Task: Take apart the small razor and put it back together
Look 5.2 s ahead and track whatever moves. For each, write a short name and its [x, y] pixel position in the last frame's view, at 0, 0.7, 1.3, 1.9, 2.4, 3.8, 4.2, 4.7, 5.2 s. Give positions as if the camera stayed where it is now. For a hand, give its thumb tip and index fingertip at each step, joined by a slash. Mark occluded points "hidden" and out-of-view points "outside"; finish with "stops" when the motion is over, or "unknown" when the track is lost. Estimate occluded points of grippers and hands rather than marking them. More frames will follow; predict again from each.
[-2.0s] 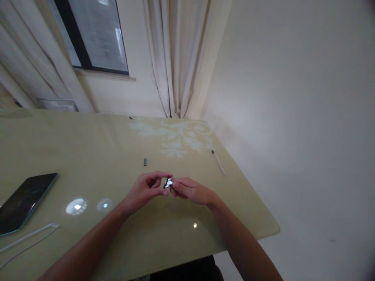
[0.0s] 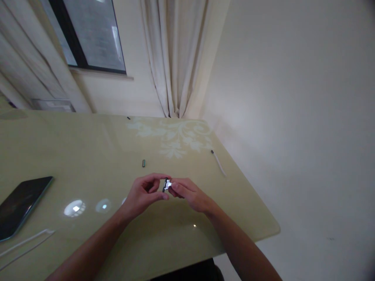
silver and black razor handle: [169, 185] [169, 186] [169, 186] [169, 186] [169, 187] [160, 166] [156, 165] stops
small razor blade cartridge: [165, 185] [164, 186] [164, 186] [165, 186] [165, 188] [154, 151] stops
white toothbrush with dark bristles: [219, 163] [219, 163] [219, 163] [219, 163] [219, 163] [219, 163] [219, 163] [218, 159] [166, 160]
left hand: [169, 195]/[168, 179] [169, 196]/[169, 179] [168, 196]/[169, 178] [169, 194]/[169, 179] [170, 197]/[171, 181] [143, 165]/[141, 170] [145, 168]/[144, 175] [157, 172]/[148, 177] [157, 175]/[148, 180]
right hand: [173, 183]/[176, 197] [172, 187]/[174, 200] [171, 187]/[176, 199] [169, 188]/[173, 200] [168, 189]/[174, 201] [155, 155]/[156, 158] [158, 155]/[161, 157] [216, 162]/[218, 162] [165, 162]/[164, 158]

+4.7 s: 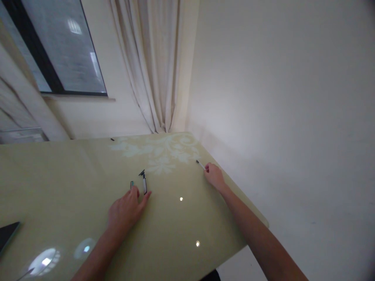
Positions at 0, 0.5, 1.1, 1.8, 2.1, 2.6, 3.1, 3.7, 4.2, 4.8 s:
silver and black razor handle: [145, 184] [145, 184] [145, 184] [172, 180] [177, 180] [175, 195] [179, 187] [201, 169] [186, 178] [177, 183]
small razor blade cartridge: [142, 173] [142, 173] [142, 173] [171, 163] [171, 168] [163, 191] [162, 184] [188, 169] stops
small razor blade cartridge: [132, 184] [132, 184] [132, 184] [132, 184] [132, 184] [132, 184] [132, 184] [132, 184] [132, 184] [165, 190]
white toothbrush with dark bristles: [204, 168] [154, 177] stops
left hand: [147, 192]/[138, 199] [147, 195]/[138, 202] [145, 197]/[139, 203] [172, 189]/[167, 193] [170, 190]/[164, 192] [164, 196]/[165, 185] [164, 190]/[164, 180] [187, 173]/[185, 165] [130, 188]/[124, 179] [167, 194]/[166, 182]
right hand: [205, 171]/[206, 170] [154, 180]/[153, 175] [175, 186]/[178, 187] [175, 174]/[168, 182] [174, 179]/[170, 183] [170, 190]/[170, 203] [177, 178]/[175, 189] [200, 158]/[195, 165] [184, 168]/[180, 177] [169, 185]/[167, 188]

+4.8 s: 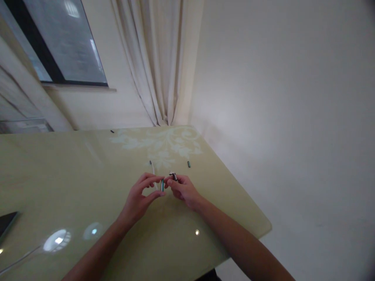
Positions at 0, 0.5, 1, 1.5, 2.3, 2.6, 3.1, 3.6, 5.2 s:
silver and black razor handle: [176, 179] [174, 182] [175, 187] [167, 187] [165, 187] [166, 189] [165, 187] [166, 187] [198, 161]
small razor blade cartridge: [162, 186] [165, 188] [162, 185] [159, 183] [159, 185] [160, 187] [160, 185] [161, 187] [194, 157]
white toothbrush with dark bristles: [154, 172] [154, 172] [154, 172] [154, 172] [154, 172] [154, 172] [154, 172] [154, 172] [152, 180]
left hand: [165, 190]/[165, 178] [166, 193]/[166, 179] [163, 191]/[163, 180] [160, 189]/[161, 179] [161, 191]/[162, 180] [162, 194]/[162, 182] [163, 193]/[164, 183] [161, 197]/[163, 180] [157, 188]/[153, 184]
right hand: [167, 181]/[165, 184] [167, 187]/[165, 188] [170, 177]/[165, 189] [168, 183]/[159, 198] [167, 185]/[158, 200] [166, 187]/[157, 204] [166, 187]/[161, 203] [168, 187]/[160, 204] [195, 162]/[197, 163]

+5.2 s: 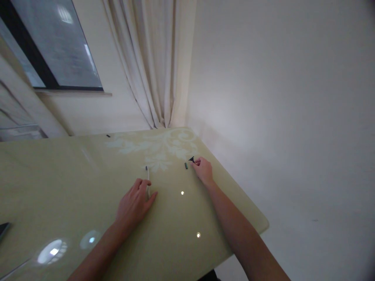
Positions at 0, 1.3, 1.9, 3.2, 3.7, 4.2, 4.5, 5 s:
small razor blade cartridge: [186, 165] [174, 175] [150, 189] [142, 184] stops
white toothbrush with dark bristles: [149, 183] hidden [158, 176] [155, 186] stops
left hand: [154, 190]/[150, 187] [177, 176]/[174, 171] [156, 193]/[149, 187] [147, 188]/[142, 182] stops
right hand: [192, 163]/[194, 164] [178, 168]/[180, 174] [150, 186]/[155, 190] [159, 188]/[153, 185] [159, 187]/[154, 183] [160, 186]/[154, 182] [157, 189]/[152, 185] [159, 187]/[155, 183]

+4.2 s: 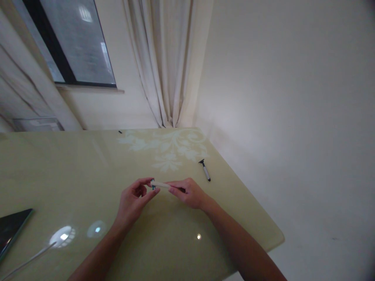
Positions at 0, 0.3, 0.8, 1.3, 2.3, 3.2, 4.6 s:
right hand: [172, 186]/[166, 181] [169, 190]/[163, 185] [171, 188]/[166, 183] [171, 188]/[166, 183] [171, 186]/[166, 182] [171, 188]/[166, 186] [173, 191]/[170, 191]

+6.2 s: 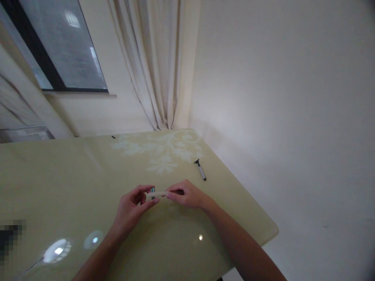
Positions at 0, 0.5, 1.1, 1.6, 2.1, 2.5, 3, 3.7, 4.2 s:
small razor blade cartridge: [153, 192] [153, 193] [152, 193] [152, 193] [152, 191] [151, 193] [183, 179] [189, 170] [188, 172]
white toothbrush with dark bristles: [163, 194] [169, 187] [165, 191] [167, 190] [171, 187] [167, 187] [213, 156] [212, 164] [210, 162]
left hand: [157, 197]/[153, 187] [158, 197]/[154, 188] [157, 198]/[153, 187] [157, 198]/[154, 187] [156, 197]/[152, 186] [156, 197]/[152, 186] [185, 184]/[182, 174] [190, 173]/[188, 168] [190, 176]/[188, 170]
right hand: [170, 193]/[167, 195] [169, 191]/[168, 195] [169, 192]/[165, 194] [169, 193]/[166, 196] [171, 192]/[168, 195] [168, 190]/[166, 195] [213, 154]/[208, 157] [215, 167]/[211, 166] [210, 164]/[208, 160]

